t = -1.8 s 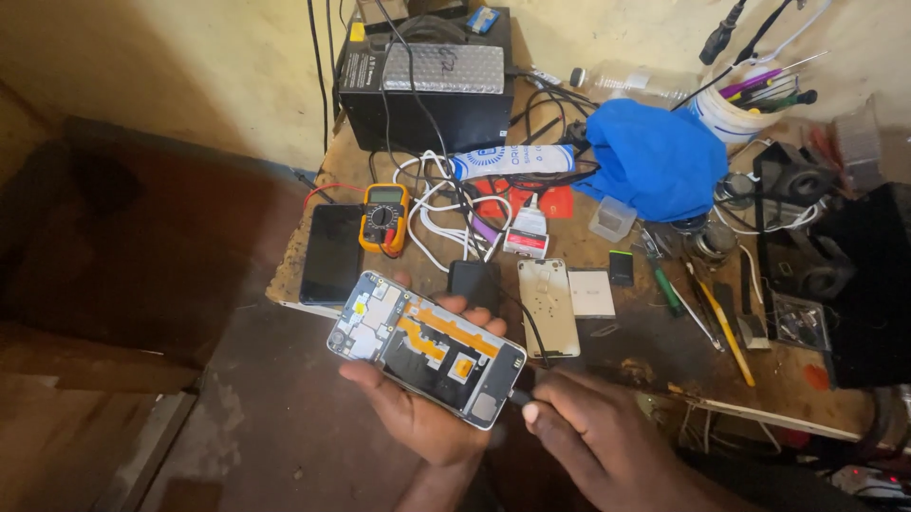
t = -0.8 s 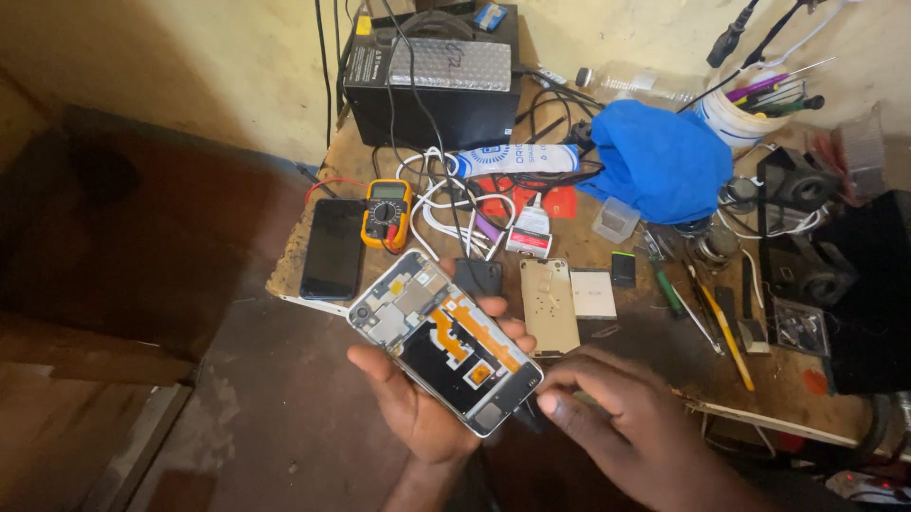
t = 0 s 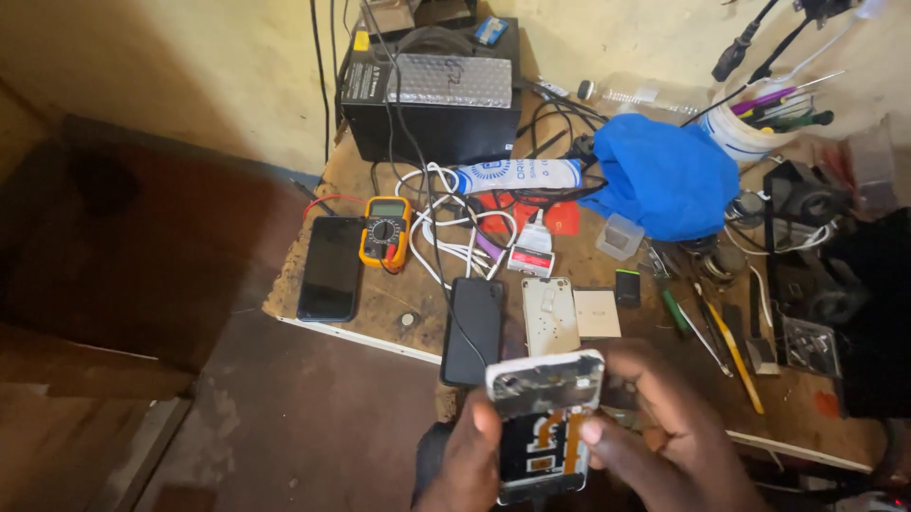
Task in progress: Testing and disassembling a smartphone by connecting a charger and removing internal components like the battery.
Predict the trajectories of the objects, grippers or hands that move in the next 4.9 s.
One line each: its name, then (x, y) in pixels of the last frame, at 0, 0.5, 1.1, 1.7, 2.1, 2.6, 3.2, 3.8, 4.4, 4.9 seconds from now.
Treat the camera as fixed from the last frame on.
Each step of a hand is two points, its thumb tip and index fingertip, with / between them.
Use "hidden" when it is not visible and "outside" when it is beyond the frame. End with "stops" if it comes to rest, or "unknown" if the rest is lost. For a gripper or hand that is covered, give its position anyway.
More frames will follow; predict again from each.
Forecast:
white Oppo smartphone: (544, 424) (559, 418) (566, 410) (563, 406) (553, 393) (521, 367) (546, 339) (508, 353) (508, 359) (525, 353)
left hand: (482, 414)/(522, 389) (509, 421)/(587, 370) (513, 418)/(553, 383) (514, 430)/(591, 376) (511, 437)/(569, 366) (583, 421)/(494, 316) (510, 366)/(498, 296) (505, 385)/(537, 323) (460, 358)/(548, 332) (497, 412)/(530, 306)
right hand: (588, 423)/(563, 366) (587, 416)/(564, 376) (582, 400)/(564, 367) (579, 402)/(562, 371) (575, 399)/(576, 327) (553, 436)/(553, 422) (566, 383)/(545, 371) (541, 440)/(536, 382) (569, 406)/(563, 384) (529, 442)/(547, 376)

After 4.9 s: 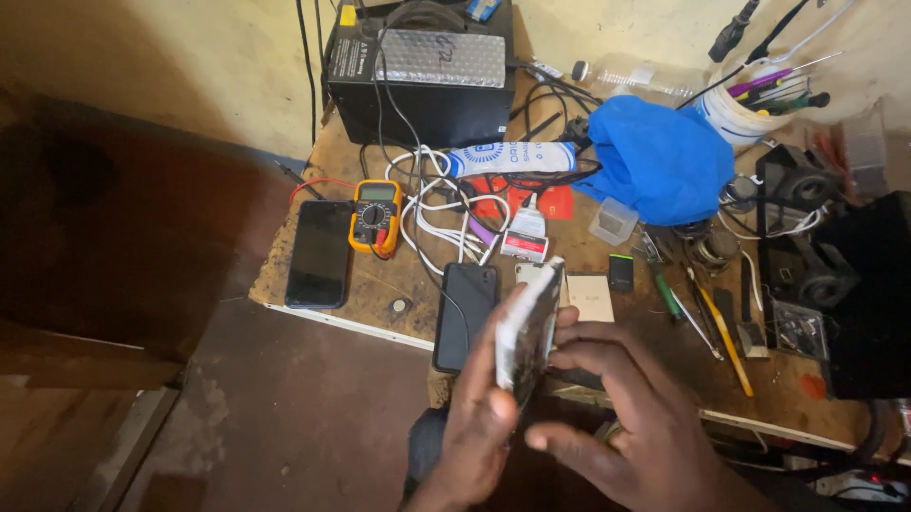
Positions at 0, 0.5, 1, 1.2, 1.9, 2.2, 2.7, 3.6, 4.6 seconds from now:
white Oppo smartphone: (528, 338) (612, 358) (618, 353) (625, 353) (651, 336) (659, 332) (672, 330) (656, 334) (656, 336)
left hand: (502, 401)/(532, 290) (571, 452)/(522, 303) (516, 378)/(532, 319) (517, 373)/(530, 321) (563, 414)/(537, 300) (589, 444)/(546, 303) (590, 428)/(554, 312) stops
right hand: (530, 429)/(549, 362) (577, 446)/(575, 358) (588, 435)/(579, 354) (588, 437)/(575, 352) (634, 426)/(600, 306) (702, 399)/(657, 289) (672, 329)/(651, 275) (607, 425)/(581, 301) (606, 426)/(579, 296)

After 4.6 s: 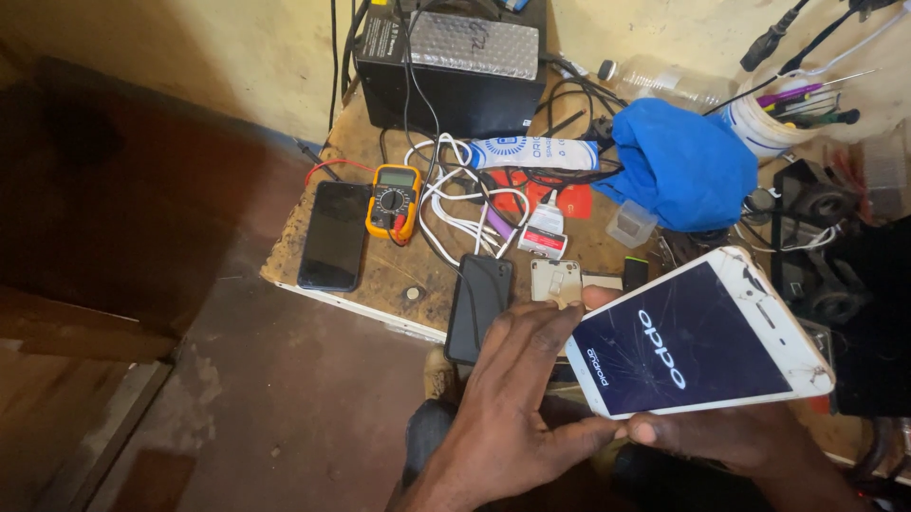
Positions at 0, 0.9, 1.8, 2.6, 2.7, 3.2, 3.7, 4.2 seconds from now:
white Oppo smartphone: (690, 337) (687, 333) (666, 319) (651, 315) (651, 315) (657, 335) (636, 318) (627, 311)
left hand: (623, 422)/(583, 309) (620, 416)/(582, 306) (609, 419)/(577, 306) (603, 418)/(584, 306) (602, 417)/(579, 296) (612, 424)/(575, 289) (603, 398)/(556, 290) (594, 393)/(562, 291)
right hand: (634, 424)/(606, 294) (656, 419)/(622, 292) (617, 415)/(604, 296) (605, 402)/(595, 295) (603, 401)/(588, 304) (611, 423)/(606, 339) (614, 416)/(608, 356) (653, 364)/(648, 359)

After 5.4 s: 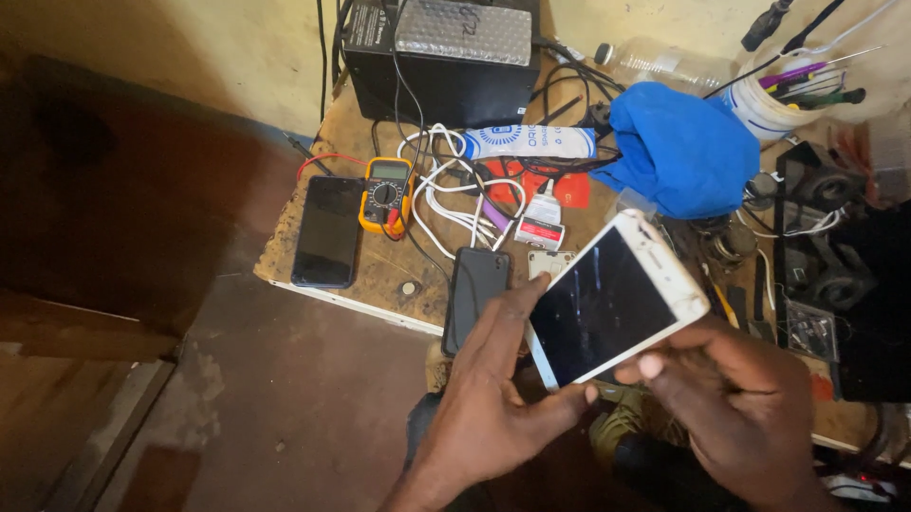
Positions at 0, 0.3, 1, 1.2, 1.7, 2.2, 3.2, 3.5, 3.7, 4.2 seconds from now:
white Oppo smartphone: (612, 303) (571, 290) (461, 286) (444, 295) (443, 292) (444, 297) (470, 305) (489, 310) (507, 315) (523, 316)
flat Oppo phone battery: hidden hidden (602, 288) (602, 288) (606, 283) (607, 278) (648, 259) (626, 315) (633, 330) (548, 348)
left hand: (590, 383)/(550, 274) (556, 379)/(529, 275) (475, 371)/(497, 293) (410, 369)/(485, 283) (404, 348)/(490, 283) (389, 327)/(494, 278) (408, 312)/(510, 276) (429, 305)/(525, 288) (449, 309)/(533, 287) (464, 310)/(551, 299)
right hand: (646, 362)/(641, 361) (647, 342)/(626, 318) (606, 316)/(600, 279) (605, 317)/(600, 273) (596, 294)/(602, 264) (594, 290)/(613, 269) (655, 244)/(655, 232) (660, 320)/(677, 287) (675, 333)/(714, 288) (577, 354)/(597, 326)

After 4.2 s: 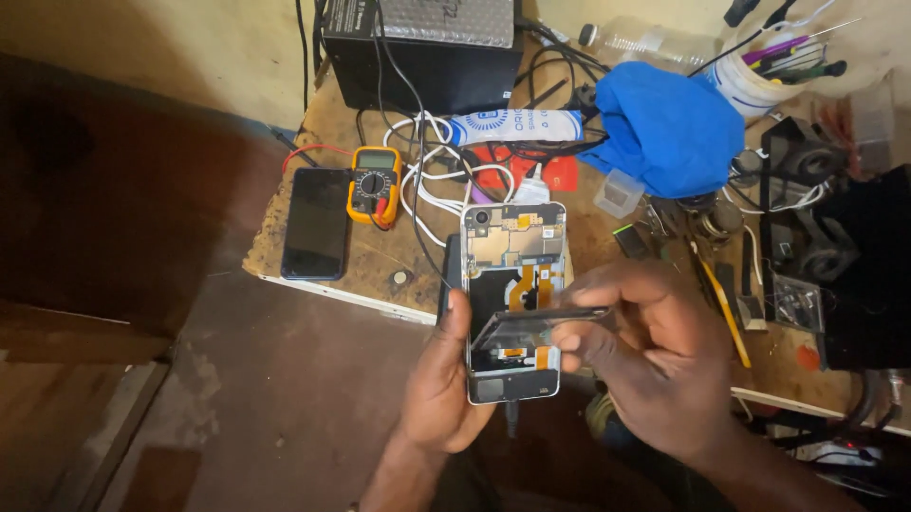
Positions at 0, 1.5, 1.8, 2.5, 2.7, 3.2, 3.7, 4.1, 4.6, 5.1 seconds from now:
white Oppo smartphone: (514, 299) (520, 303) (521, 308) (521, 305) (539, 311) (553, 317) (526, 290) (553, 291) (555, 278) (558, 264)
flat Oppo phone battery: (538, 327) (523, 341) (523, 345) (519, 332) (533, 340) (545, 337) hidden hidden hidden hidden
left hand: (455, 294)/(541, 281) (462, 304)/(528, 294) (461, 308)/(522, 290) (526, 345)/(546, 301) (538, 354)/(561, 308) (547, 361)/(572, 318) (523, 333)/(528, 275) (537, 368)/(502, 267) (558, 337)/(496, 250) (562, 332)/(490, 240)
right hand: (568, 333)/(586, 303) (553, 334)/(562, 298) (549, 337)/(559, 301) (552, 339)/(580, 281) (584, 320)/(579, 297) (587, 312)/(581, 293) (557, 323)/(539, 317) (528, 373)/(531, 320) (554, 332)/(592, 364) (568, 302)/(538, 279)

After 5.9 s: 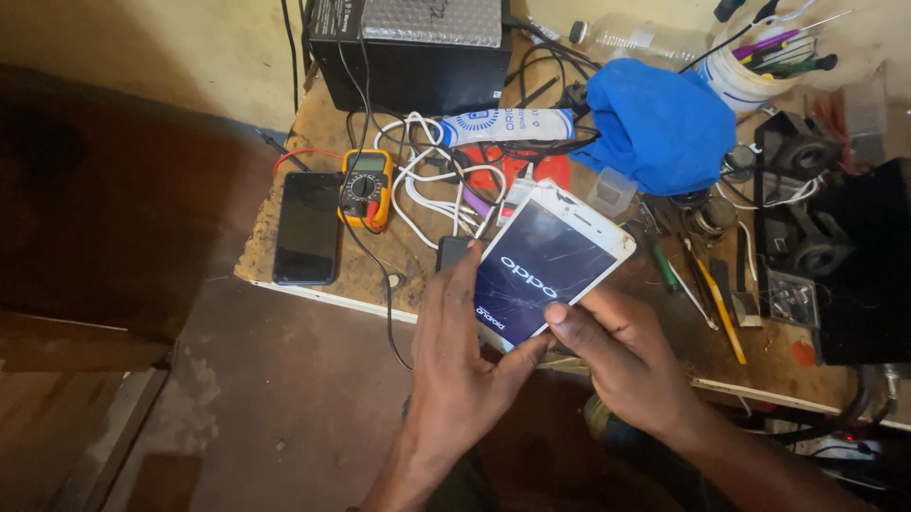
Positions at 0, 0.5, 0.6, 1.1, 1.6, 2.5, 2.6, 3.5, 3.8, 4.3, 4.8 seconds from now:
white Oppo smartphone: (548, 267) (550, 267) (551, 266) (550, 268) (550, 268) (562, 250) stops
right hand: (555, 309)/(539, 324) (551, 319)/(526, 294) (552, 320)/(526, 291) (549, 322)/(524, 297) (549, 323)/(524, 289) (570, 295)/(550, 271) (570, 294)/(545, 245) (563, 297)/(544, 249) stops

